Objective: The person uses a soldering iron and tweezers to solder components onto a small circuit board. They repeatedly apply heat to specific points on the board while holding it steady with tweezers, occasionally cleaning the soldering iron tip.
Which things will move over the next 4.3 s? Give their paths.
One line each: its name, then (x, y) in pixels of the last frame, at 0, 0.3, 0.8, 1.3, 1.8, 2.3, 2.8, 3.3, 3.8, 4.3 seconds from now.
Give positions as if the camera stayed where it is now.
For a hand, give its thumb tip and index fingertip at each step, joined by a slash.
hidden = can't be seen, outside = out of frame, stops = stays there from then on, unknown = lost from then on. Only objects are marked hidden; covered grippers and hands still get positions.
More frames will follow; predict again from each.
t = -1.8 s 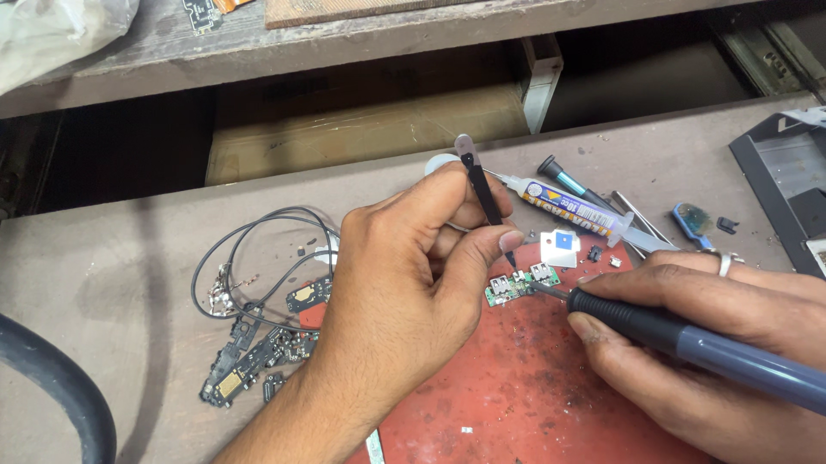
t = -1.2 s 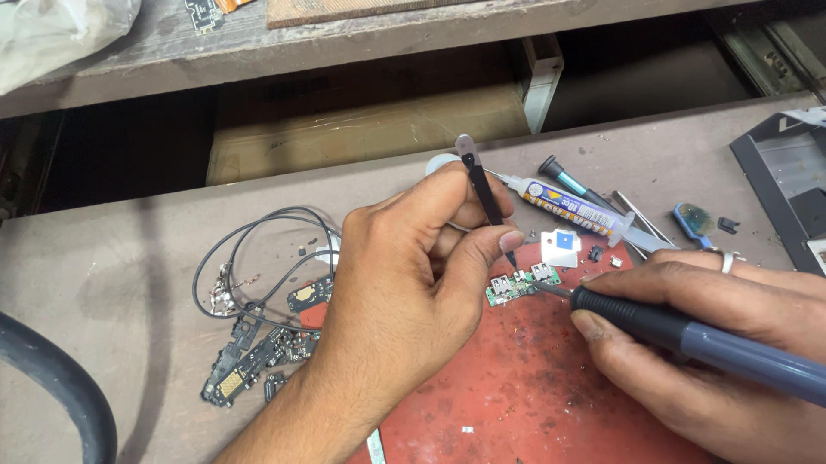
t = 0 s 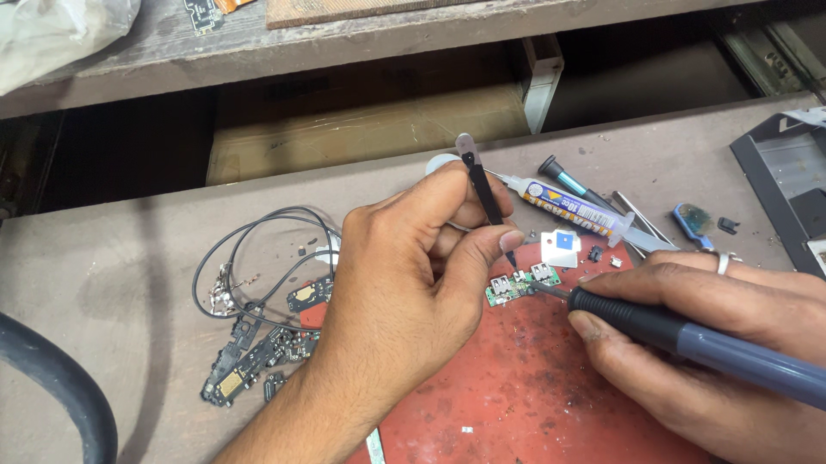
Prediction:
blue and black soldering iron: (687, 342) (686, 341) (739, 321) (715, 340) (708, 343) (706, 340) (720, 343) (715, 346) (708, 347) (697, 361)
black tweezers: (485, 195) (487, 194) (498, 194) (521, 196) (517, 196) (517, 196) stops
left hand: (501, 229)/(503, 216) (502, 230)/(504, 217) (519, 229)/(518, 207) (539, 229)/(534, 210) (533, 230)/(536, 209) (533, 230)/(537, 208) (527, 228)/(520, 219) stops
right hand: (582, 323)/(589, 283) (584, 326)/(586, 283) (621, 307)/(622, 267) (609, 319)/(610, 284) (597, 318)/(604, 285) (603, 325)/(603, 285) (609, 320)/(609, 287) (607, 323)/(606, 292) (601, 322)/(608, 290) (601, 340)/(598, 302)

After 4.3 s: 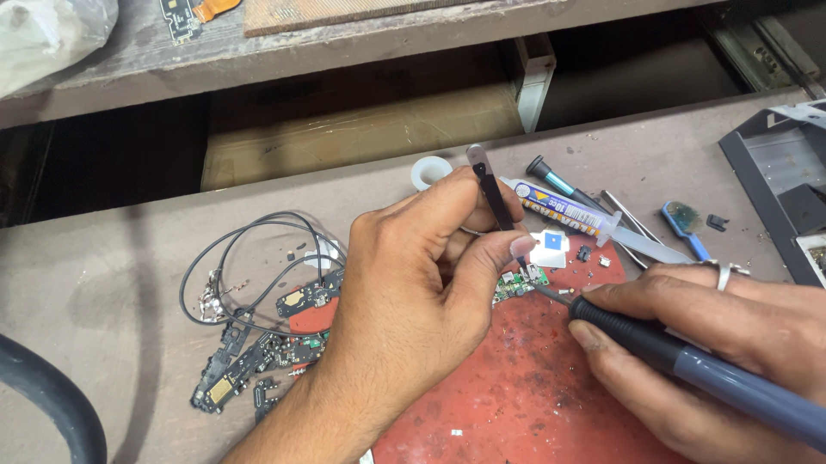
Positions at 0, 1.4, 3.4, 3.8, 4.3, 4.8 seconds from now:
blue and black soldering iron: (684, 362) (693, 355) outside outside outside outside
black tweezers: (496, 201) (493, 200) (617, 47) (537, 145) (531, 223) (463, 217)
flux paste syringe: (581, 218) (581, 218) (615, 83) (577, 187) (550, 251) (523, 216)
left hand: (514, 234)/(511, 223) (506, 235)/(508, 222) (577, 145)/outside (556, 242)/outside (538, 295)/(599, 84) (526, 255)/(436, 90)
right hand: (590, 343)/(586, 305) (601, 341)/(590, 303) outside outside outside outside

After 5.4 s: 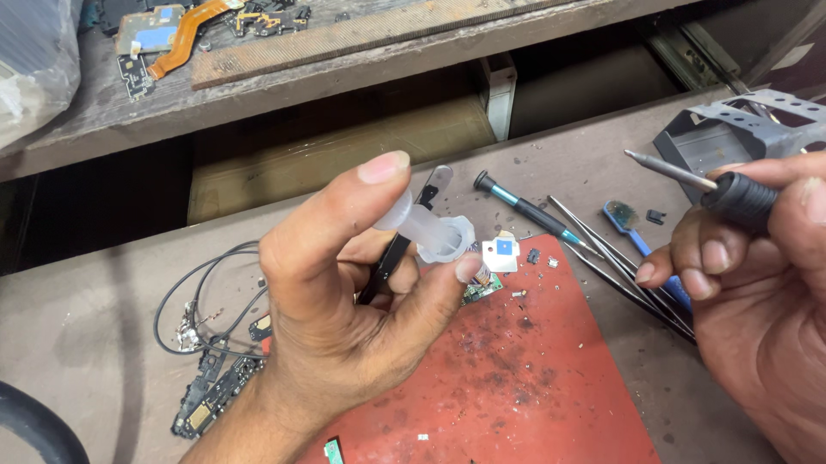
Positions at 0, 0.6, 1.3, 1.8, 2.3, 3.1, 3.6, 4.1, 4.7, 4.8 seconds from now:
blue and black soldering iron: (764, 209) (766, 211) (765, 210) (766, 211) (770, 212) (773, 211) (809, 192) outside outside outside
black tweezers: (396, 247) (466, 239) (445, 298) (459, 306) (455, 308) (455, 301) (570, 174) (550, 188) (496, 269) (525, 261)
flux paste syringe: (443, 241) (471, 280) (488, 285) (499, 289) (498, 287) (499, 280) (545, 213) (545, 222) (515, 186) (515, 186)
left hand: (459, 254)/(367, 182) (476, 292)/(449, 242) (516, 335)/(527, 301) (526, 358)/(539, 321) (528, 361)/(530, 319) (529, 336)/(533, 299) (497, 229)/(561, 140) (469, 237)/(519, 180) (488, 302)/(490, 266) (500, 293)/(522, 253)
right hand: (814, 199)/(750, 216) (817, 202)/(752, 216) (815, 201)/(751, 222) (817, 193)/(750, 220) outside/(759, 219) (821, 194)/(760, 218) outside/(776, 220) outside/(801, 222) outside outside

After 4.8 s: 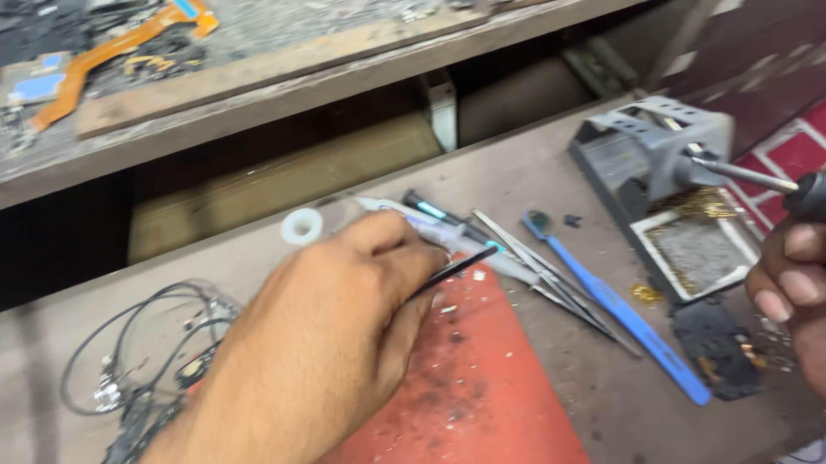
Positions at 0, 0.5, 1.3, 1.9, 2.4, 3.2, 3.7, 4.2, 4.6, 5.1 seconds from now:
blue and black soldering iron: (810, 197) outside (823, 230) (816, 252) outside outside (774, 281) (648, 250) (614, 245) (602, 257)
black tweezers: (447, 273) (663, 114) (646, 110) (652, 113) (657, 111) (658, 106) (496, 116) (285, 212) (292, 228) (312, 297)
white solder wire spool: (303, 229) (303, 229) (303, 229) (303, 229) (303, 229) (303, 229) (303, 229) (330, 225) (323, 221) (367, 272)
left hand: (424, 307)/(444, 265) (668, 146)/(658, 105) (654, 140)/(624, 119) (656, 147)/(626, 126) (665, 140)/(633, 119) (671, 135)/(639, 115) (513, 150)/(496, 116) (336, 261)/(308, 222) (334, 247)/(325, 223) (367, 308)/(369, 297)
right hand: (818, 258)/(818, 270) (821, 225)/(795, 214) (719, 208)/(725, 169) (725, 215)/(739, 180) (723, 218)/(721, 184) (729, 206)/(746, 172) (740, 276)/(691, 224) (597, 230)/(549, 233) (563, 252)/(531, 247) (549, 262)/(531, 272)

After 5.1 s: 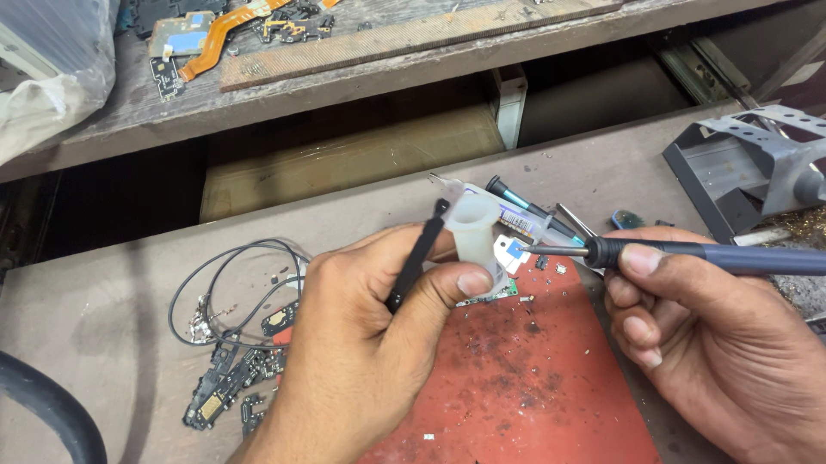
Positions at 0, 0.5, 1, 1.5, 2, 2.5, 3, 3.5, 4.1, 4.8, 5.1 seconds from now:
blue and black soldering iron: (710, 258) (709, 260) (705, 260) (728, 262) (732, 273) (714, 298) (692, 306) (674, 310) (647, 331) (641, 335) (642, 336)
black tweezers: (417, 258) (434, 253) (430, 252) (373, 211) (347, 181) (461, 193) (487, 209) (462, 212) (457, 209) stops
white solder wire spool: (475, 240) (484, 240) (479, 237) (380, 189) (378, 205) stops
left hand: (475, 274)/(471, 266) (484, 271)/(478, 259) (481, 268)/(471, 253) (392, 220)/(379, 168) (401, 210)/(349, 139) (489, 239)/(487, 204) (503, 257)/(495, 235) (486, 250)/(486, 222) (481, 259)/(480, 231) (471, 258)/(475, 239) (473, 258)/(476, 237)
right hand: (645, 258)/(623, 267) (640, 261)/(614, 266) (639, 264)/(608, 262) (654, 260)/(628, 236) (639, 278)/(625, 244) (618, 300)/(613, 267) (608, 308)/(593, 274) (583, 316)/(576, 277) (566, 329)/(557, 290) (560, 330)/(549, 291) (560, 332)/(551, 292)

